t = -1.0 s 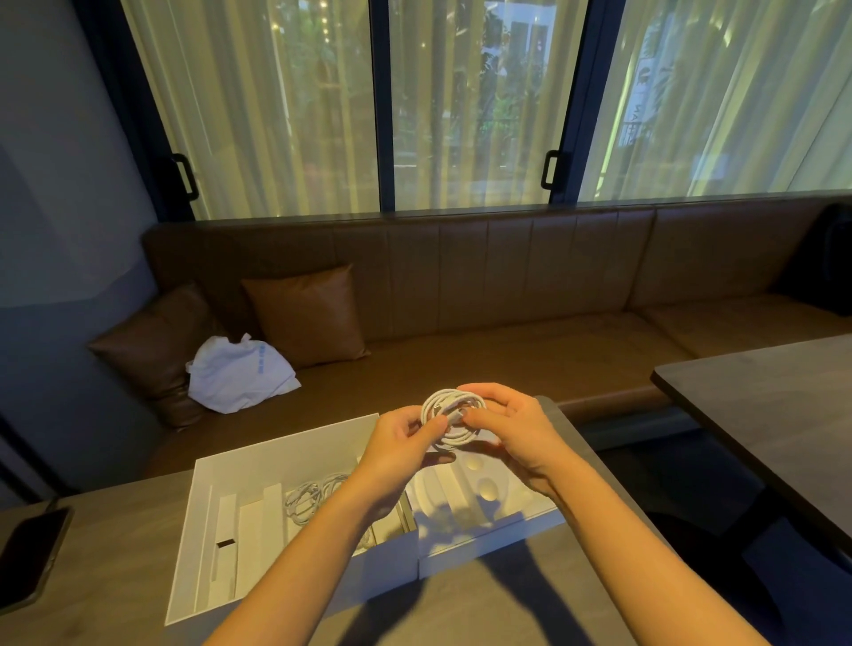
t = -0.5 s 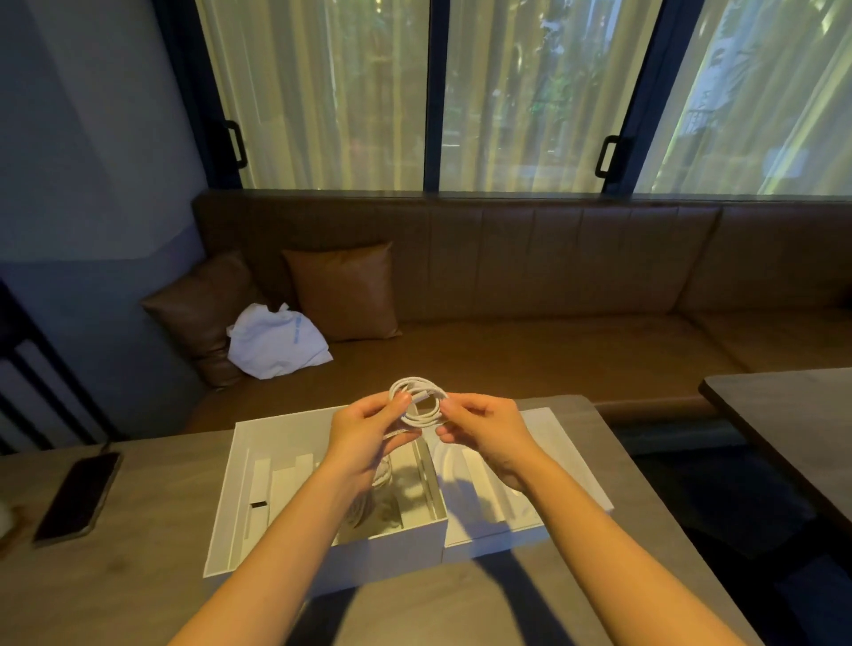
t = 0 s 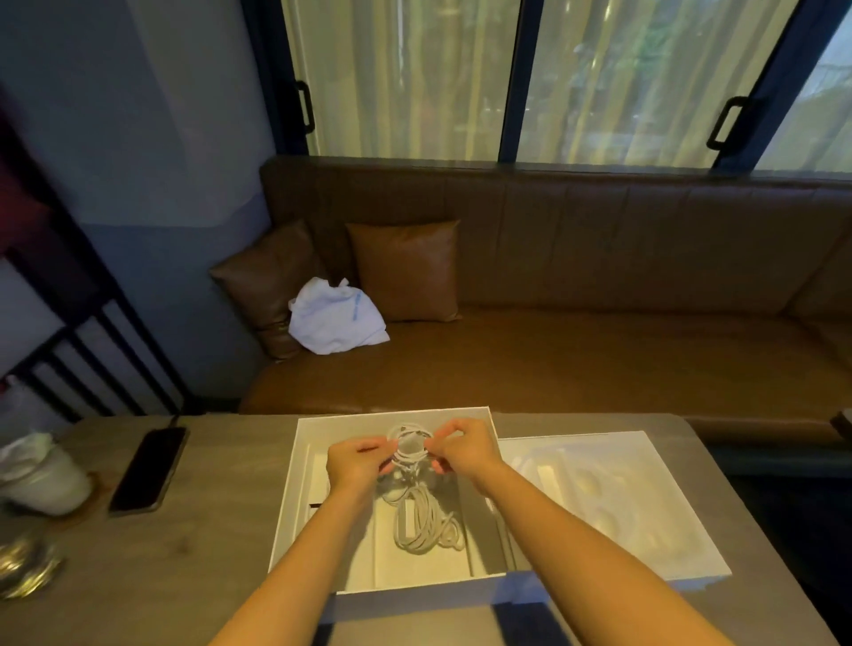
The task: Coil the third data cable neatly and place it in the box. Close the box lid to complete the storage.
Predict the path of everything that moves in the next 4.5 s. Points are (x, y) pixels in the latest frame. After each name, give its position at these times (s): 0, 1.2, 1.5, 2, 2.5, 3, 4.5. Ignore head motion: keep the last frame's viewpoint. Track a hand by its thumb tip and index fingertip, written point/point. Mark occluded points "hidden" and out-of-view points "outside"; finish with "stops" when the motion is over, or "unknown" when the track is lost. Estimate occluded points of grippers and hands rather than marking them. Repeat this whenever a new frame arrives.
coiled white data cable: (410, 444) (407, 472) (407, 472) (407, 472) (407, 472) hidden hidden
white box lid: (606, 506) (606, 506) (596, 502) (627, 497) (561, 408) (398, 449) (400, 494)
left hand: (399, 446)/(392, 440) (512, 445)/(517, 442) (574, 581)/(571, 544) (596, 538)/(598, 503) (478, 436)/(445, 373) (280, 393)/(288, 415) (318, 460)/(291, 463)
right hand: (427, 446)/(435, 442) (521, 426)/(512, 421) (644, 594)/(636, 573) (661, 530)/(650, 523) (615, 390)/(584, 369) (545, 382)/(510, 393) (485, 461)/(495, 452)

